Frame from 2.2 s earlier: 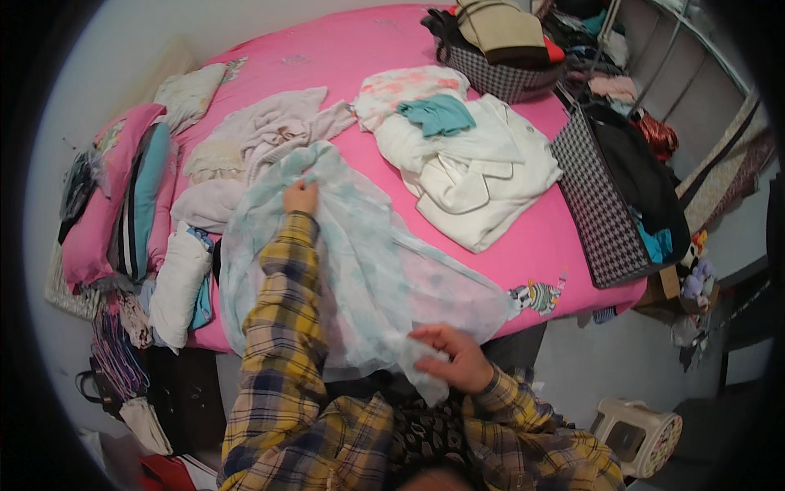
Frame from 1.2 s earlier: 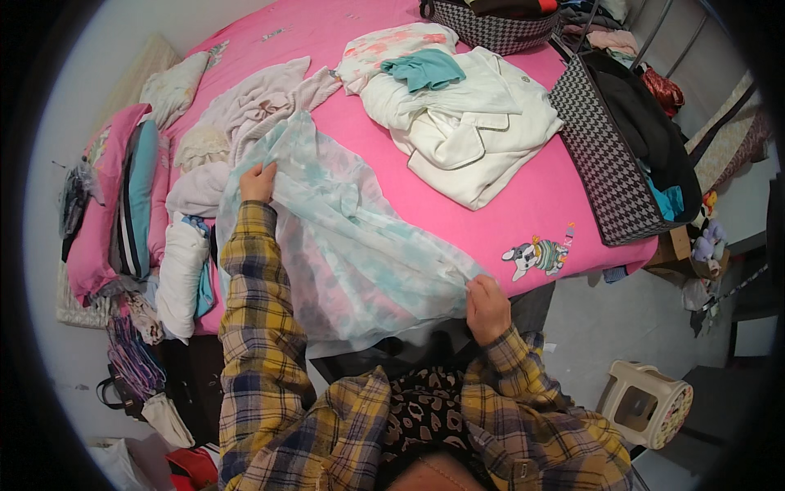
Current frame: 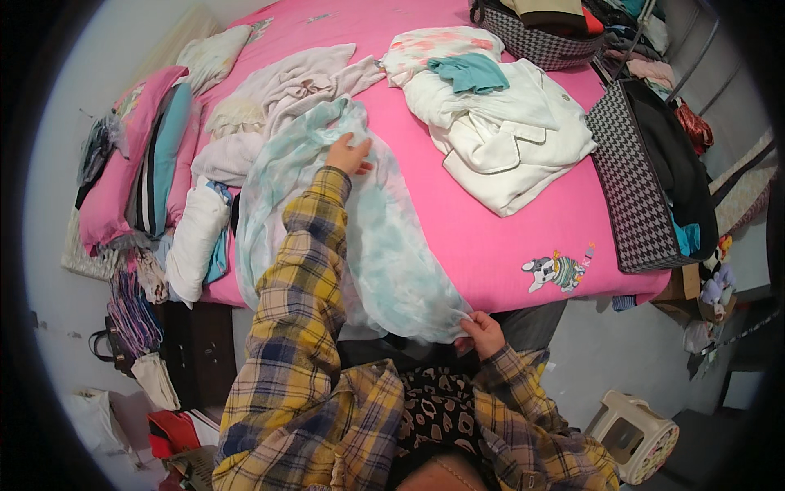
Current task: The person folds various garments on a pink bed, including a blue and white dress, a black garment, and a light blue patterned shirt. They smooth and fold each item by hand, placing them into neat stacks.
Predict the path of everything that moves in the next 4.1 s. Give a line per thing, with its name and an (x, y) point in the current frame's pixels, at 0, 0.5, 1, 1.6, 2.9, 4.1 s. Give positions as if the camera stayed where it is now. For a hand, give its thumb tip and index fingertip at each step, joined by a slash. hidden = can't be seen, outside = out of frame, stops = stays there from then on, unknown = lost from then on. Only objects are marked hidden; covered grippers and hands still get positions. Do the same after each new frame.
light blue and white patterned shirt: (365, 227) (333, 232) (337, 236) (309, 248) (344, 245) (350, 248)
left hand: (365, 141)/(355, 137) (244, 268)/(245, 260) (292, 311)/(279, 315) (303, 323)/(292, 312) (353, 344)/(354, 325) (314, 330)/(319, 322)
right hand: (463, 321)/(461, 322) (480, 305)/(482, 301) (318, 226)/(318, 223) (259, 208)/(285, 204) (366, 137)/(364, 134) (302, 190)/(307, 185)

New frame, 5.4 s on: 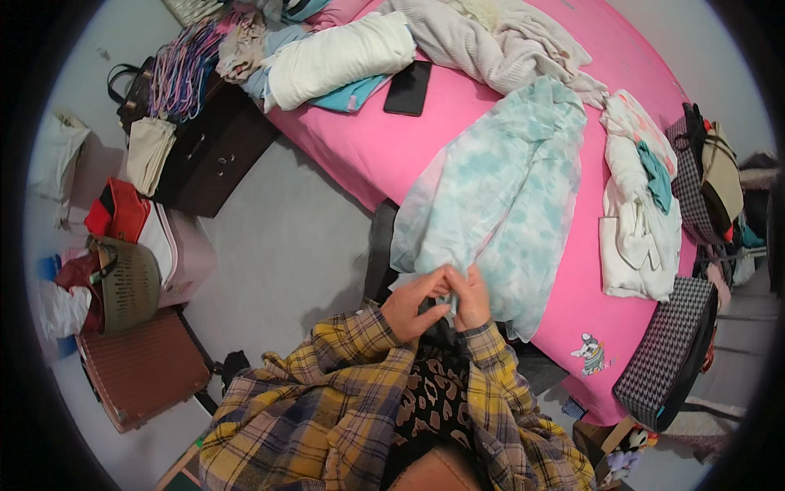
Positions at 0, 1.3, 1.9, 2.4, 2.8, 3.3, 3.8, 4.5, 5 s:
light blue and white patterned shirt: (500, 209) (503, 200) (505, 199) (505, 196) (503, 200) (501, 197) (521, 191) (526, 176) (535, 171)
left hand: (442, 298)/(445, 281) (431, 287)/(428, 282) (410, 236)/(406, 221) (423, 245)/(423, 234) (424, 281)/(425, 275) (432, 282)/(430, 278) (466, 189)/(477, 192) (451, 247)/(460, 224) (499, 136)/(493, 125)
right hand: (454, 270)/(451, 253) (467, 248)/(477, 220) (452, 291)/(462, 274) (526, 309)/(544, 308) (498, 315)/(510, 316) (472, 312)/(475, 299) (555, 246)/(547, 229) (532, 279)/(541, 263) (531, 276)/(546, 256)

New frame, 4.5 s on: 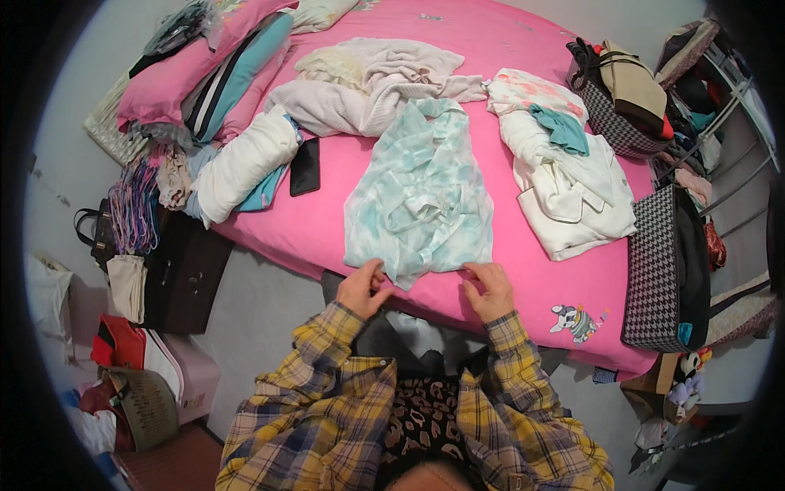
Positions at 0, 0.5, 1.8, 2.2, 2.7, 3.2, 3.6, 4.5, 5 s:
light blue and white patterned shirt: (421, 196) (429, 189) (435, 227) (436, 213) (424, 205) (406, 204) (266, 81) (245, 152) (245, 152)
left hand: (385, 286)/(383, 264) (382, 175)/(377, 168) (389, 238)/(399, 227) (387, 212)/(386, 181) (432, 247)/(454, 218) (364, 185)/(384, 179) (224, 86)/(242, 70) (325, 202)/(329, 198) (426, 239)/(425, 220)
right hand: (470, 282)/(470, 265) (473, 280)/(479, 256) (498, 259)/(493, 243) (521, 230)/(529, 217) (523, 265)/(524, 253) (524, 266)/(524, 253) (525, 266)/(525, 254) (518, 268)/(520, 256) (544, 161)/(551, 150)

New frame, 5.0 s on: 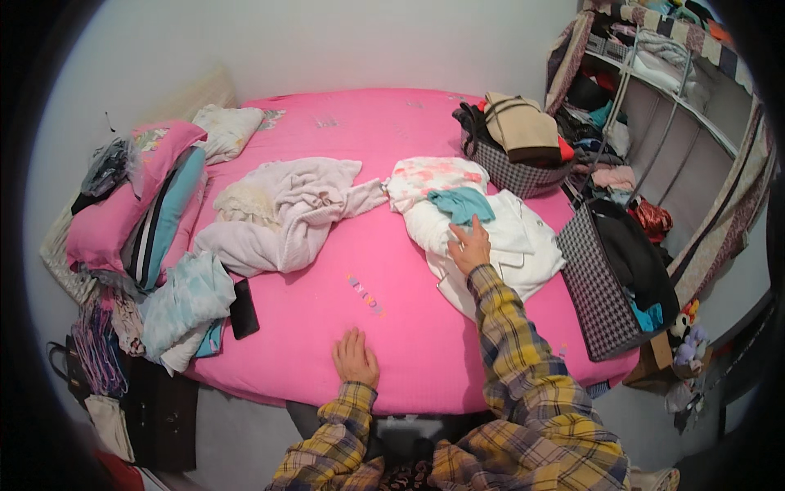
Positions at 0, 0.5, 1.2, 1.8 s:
teal camisole: (462, 204) (428, 272) (414, 352) (425, 367)
left hand: (369, 349)/(363, 333) (368, 348)/(363, 333) (397, 366)/(386, 358) (379, 371)/(382, 360)
right hand: (456, 242)/(460, 229) (434, 318)/(430, 313) (438, 367)/(447, 345) (452, 371)/(453, 347)

